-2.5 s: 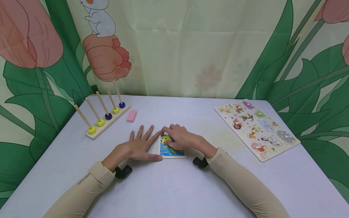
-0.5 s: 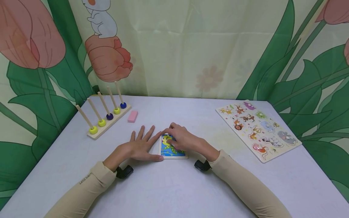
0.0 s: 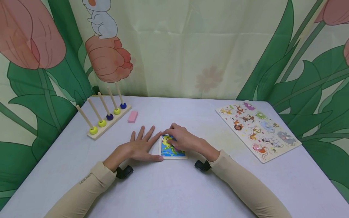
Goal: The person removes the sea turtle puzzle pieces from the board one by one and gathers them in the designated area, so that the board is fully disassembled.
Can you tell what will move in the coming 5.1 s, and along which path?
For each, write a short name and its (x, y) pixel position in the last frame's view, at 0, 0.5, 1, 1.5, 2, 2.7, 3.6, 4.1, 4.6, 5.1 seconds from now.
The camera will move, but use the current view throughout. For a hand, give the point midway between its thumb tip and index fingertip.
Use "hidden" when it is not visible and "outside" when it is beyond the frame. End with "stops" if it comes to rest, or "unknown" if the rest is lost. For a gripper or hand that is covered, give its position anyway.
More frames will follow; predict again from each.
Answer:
yellow turtle head puzzle piece: (168, 137) (170, 138) (179, 137) (188, 137) (191, 136) (192, 136) (192, 135) hidden hidden hidden
right hand: (166, 139) (169, 139) (179, 138) (189, 138) (192, 136) (193, 136) (187, 137) (178, 138) (170, 139) (169, 139)

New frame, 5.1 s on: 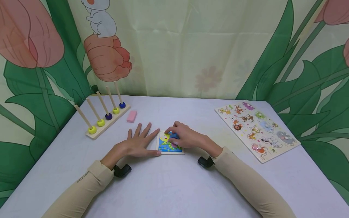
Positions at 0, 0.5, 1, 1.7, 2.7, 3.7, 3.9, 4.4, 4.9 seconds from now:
blue puzzle piece with yellow tab: (171, 135) (171, 135) (171, 134) (172, 135) (172, 134) (174, 133) (176, 134) (185, 133) (198, 134)
right hand: (168, 139) (168, 139) (168, 139) (168, 138) (170, 136) (172, 136) (175, 135) (185, 135) (198, 135)

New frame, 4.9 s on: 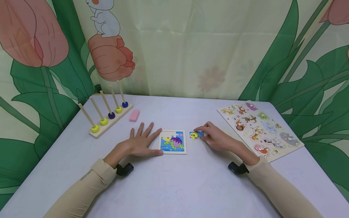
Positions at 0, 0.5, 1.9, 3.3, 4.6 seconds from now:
right hand: (200, 135) (205, 136) (204, 136) (184, 138) (179, 140)

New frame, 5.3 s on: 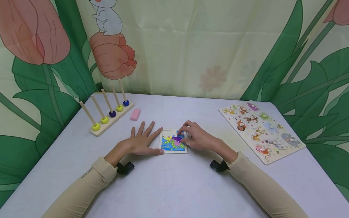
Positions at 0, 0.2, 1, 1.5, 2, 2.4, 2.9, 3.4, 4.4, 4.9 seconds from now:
blue corner puzzle piece with pink patch: (181, 134) (181, 134) (182, 133) (182, 133) (182, 133) (184, 133) (194, 134) (206, 134) (213, 135) (213, 135)
right hand: (181, 139) (181, 139) (182, 135) (182, 135) (182, 135) (185, 134) (195, 135) (207, 135) (215, 136) (215, 135)

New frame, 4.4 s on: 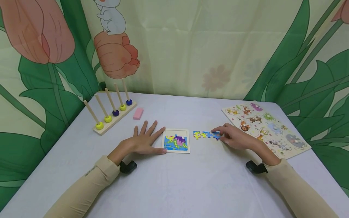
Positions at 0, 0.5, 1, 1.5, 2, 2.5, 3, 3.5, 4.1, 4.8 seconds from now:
right hand: (218, 136) (218, 136) (218, 135) (209, 135) (193, 136) (181, 137) (174, 140) stops

